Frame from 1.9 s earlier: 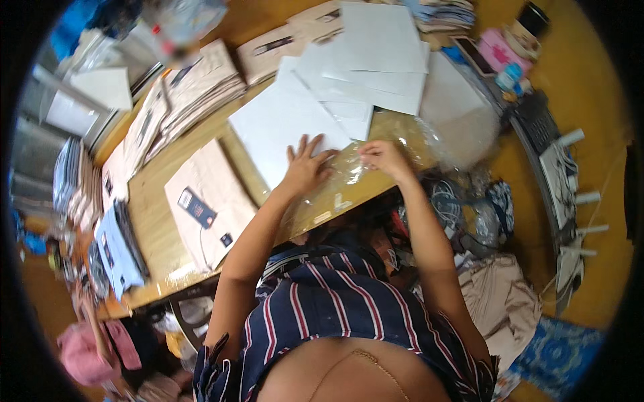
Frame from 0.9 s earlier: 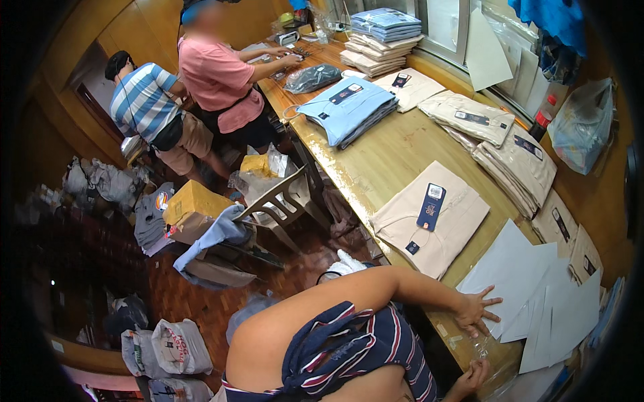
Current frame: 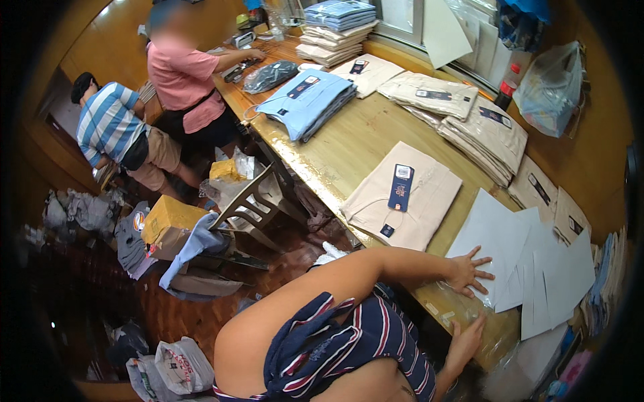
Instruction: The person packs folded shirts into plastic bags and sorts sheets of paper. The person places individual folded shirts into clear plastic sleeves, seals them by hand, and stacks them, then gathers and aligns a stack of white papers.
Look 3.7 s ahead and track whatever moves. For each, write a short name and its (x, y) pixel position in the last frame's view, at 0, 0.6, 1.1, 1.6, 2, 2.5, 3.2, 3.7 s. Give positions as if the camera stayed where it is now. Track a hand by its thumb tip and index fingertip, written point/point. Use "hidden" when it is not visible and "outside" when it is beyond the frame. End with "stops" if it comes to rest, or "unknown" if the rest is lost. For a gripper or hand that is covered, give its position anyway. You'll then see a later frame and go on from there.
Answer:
clear plastic bag: (473, 320) (474, 312) (476, 310) (462, 315) (450, 311) (450, 323) (407, 198) (400, 175)
white paper sheet: (487, 243) (486, 242) (492, 243) (484, 238) (453, 292) (451, 318) (410, 210) (405, 169)
right hand: (456, 324)/(484, 310) (460, 302)/(462, 298) (449, 304)/(462, 294) (427, 331)/(431, 328) (436, 356)/(441, 352) (439, 372)/(444, 367) (452, 248)/(463, 247) (428, 207)/(435, 209)

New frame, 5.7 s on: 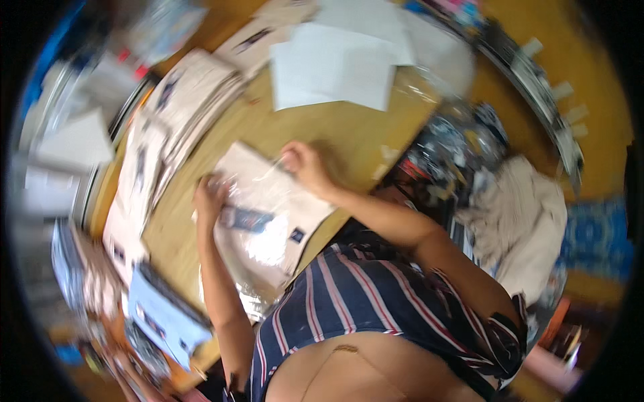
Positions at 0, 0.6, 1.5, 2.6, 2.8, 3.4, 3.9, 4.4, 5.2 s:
folded beige shirt with navy tag: (272, 211) (272, 211) (272, 211) (272, 211) (272, 211) (272, 211) (186, 263) (276, 224) (217, 166)
clear plastic bag: (252, 226) (181, 242) (133, 207) (188, 160) (188, 162) (215, 195) (217, 239) (293, 211) (214, 161)
left hand: (227, 188)/(216, 178) (104, 214)/(101, 203) (69, 227)/(52, 184) (196, 217)/(194, 216) (201, 223)/(200, 221) (252, 272)/(250, 271) (262, 294)/(262, 291) (275, 172)/(261, 160) (130, 132)/(124, 138)
right hand: (285, 154)/(284, 154) (193, 118)/(169, 145) (182, 108)/(163, 122) (243, 134)/(242, 137) (246, 135)/(245, 133) (308, 181)/(306, 181) (275, 187)/(273, 185) (382, 158)/(379, 146) (234, 29)/(231, 34)

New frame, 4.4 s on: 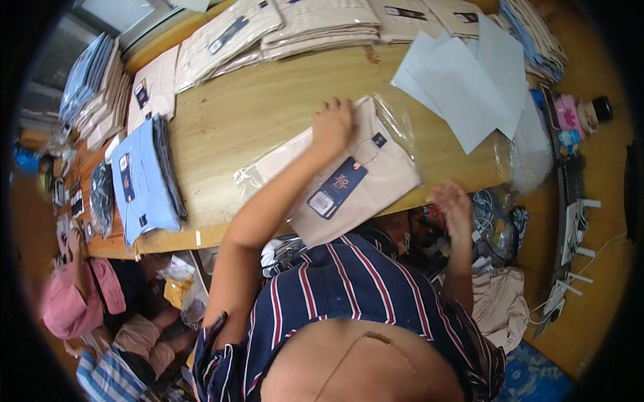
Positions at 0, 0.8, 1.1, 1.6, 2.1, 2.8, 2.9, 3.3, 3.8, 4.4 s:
folded beige shirt with navy tag: (342, 176) (356, 89) (352, 107) (342, 124) (339, 119) (356, 109) (358, 109) (379, 101) (344, 134) (322, 98)
clear plastic bag: (342, 173) (356, 81) (351, 104) (344, 130) (342, 126) (350, 121) (351, 120) (352, 119) (348, 152) (346, 144)
left hand: (355, 129)/(350, 110) outside (295, 133)/(291, 133) (294, 152)/(292, 160) (294, 136)/(287, 141) (307, 174)/(294, 145) (299, 180)/(298, 154) (267, 123)/(264, 114) (340, 127)/(325, 102) (346, 139)/(336, 115)
right hand: (441, 190)/(445, 178) (463, 8)/(452, 6) (422, 128)/(417, 130) (404, 152)/(398, 162) (393, 136)/(401, 140) (381, 178)/(398, 143) (380, 187)/(395, 151) (424, 131)/(432, 116) (357, 106)/(368, 86) unknown

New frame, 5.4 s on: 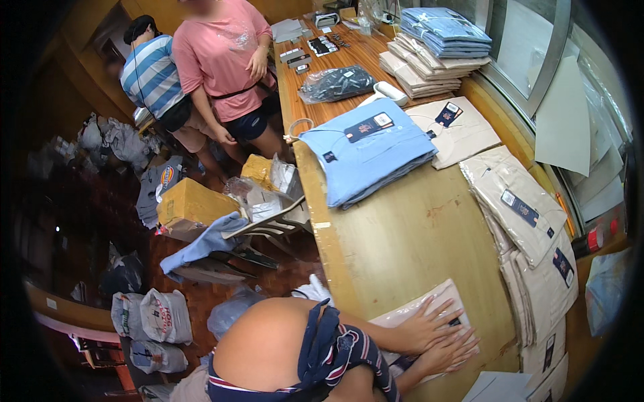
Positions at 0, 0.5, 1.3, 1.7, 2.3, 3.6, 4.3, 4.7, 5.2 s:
folded beige shirt with navy tag: (423, 332) (435, 321) (434, 321) (425, 332) (415, 329) (519, 205) stops
clear plastic bag: (423, 332) (435, 321) (434, 321) (425, 332) (415, 329) (519, 205) stops
left hand: (442, 340)/(459, 325) (443, 342)/(459, 326) (442, 346)/(455, 331) (432, 344)/(450, 330) (454, 337)/(461, 329) (397, 99)/(400, 101) (416, 128)/(412, 119) stops
right hand: (456, 335)/(474, 331) (457, 337)/(476, 333) (459, 334)/(479, 330) (450, 339)/(467, 336) (443, 354)/(461, 353) (460, 212)/(456, 207) (447, 162)/(447, 167) (446, 166)/(446, 165) (445, 157)/(445, 160)

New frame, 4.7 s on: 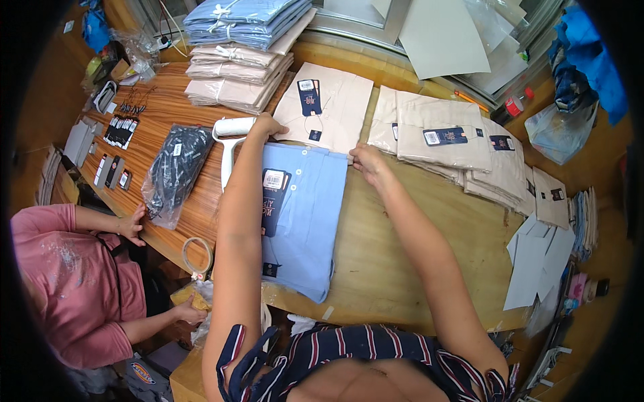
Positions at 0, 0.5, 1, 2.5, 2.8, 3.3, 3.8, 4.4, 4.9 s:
folded beige shirt with navy tag: (322, 107) (320, 108) (323, 105) (456, 283) (458, 285) (465, 286) stops
clear plastic bag: hidden hidden hidden hidden hidden (542, 309) (531, 312) (532, 307) (527, 307)
left hand: (287, 131)/(275, 126) (288, 130)/(275, 128) (287, 115)/(279, 104) (460, 316)/(469, 299) (459, 317)/(469, 299) (471, 316)/(480, 300) (486, 318)/(492, 306) (499, 326)/(507, 317) (500, 325)/(509, 317)
right hand: (349, 150)/(348, 149) (342, 143)/(342, 144) (341, 126)/(338, 124) (472, 276)/(473, 274) (490, 318)/(491, 320) (544, 316)/(544, 315) (536, 304)/(538, 302) (535, 299)/(538, 298) (535, 318)/(537, 320)

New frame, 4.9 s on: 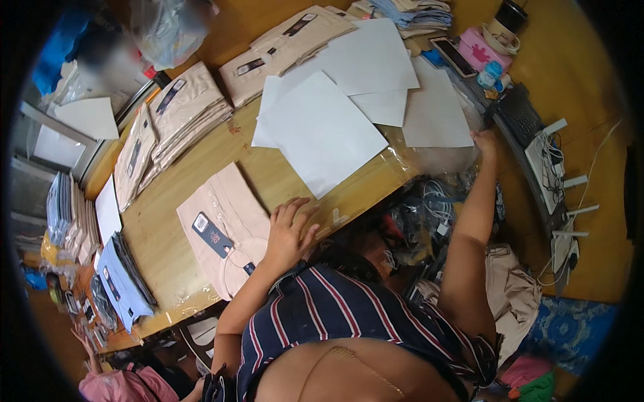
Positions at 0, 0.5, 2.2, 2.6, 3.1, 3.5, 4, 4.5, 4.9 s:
white paper sheet: (322, 133) (322, 133) (294, 144) (293, 143) (288, 145) (286, 148) (285, 150) (292, 167) (298, 181)
clear plastic bag: (445, 136) (467, 133) (344, 152) (343, 149) (339, 149) (341, 157) (330, 159) (327, 159) (345, 173)
left hand: (316, 226)/(317, 208) (321, 228)/(316, 208) (364, 181)/(363, 148) (356, 162)/(361, 147) (356, 156)/(358, 145) (336, 159)/(337, 140) (333, 163)/(334, 143) unknown
right hand: (469, 136)/(478, 136) (418, 118)/(420, 108) (373, 155)/(370, 151) (370, 151)/(372, 149) (371, 160)/(371, 155) (371, 183)/(369, 166) (361, 191)/(361, 188) (344, 207)/(339, 203) (393, 219)/(393, 213)

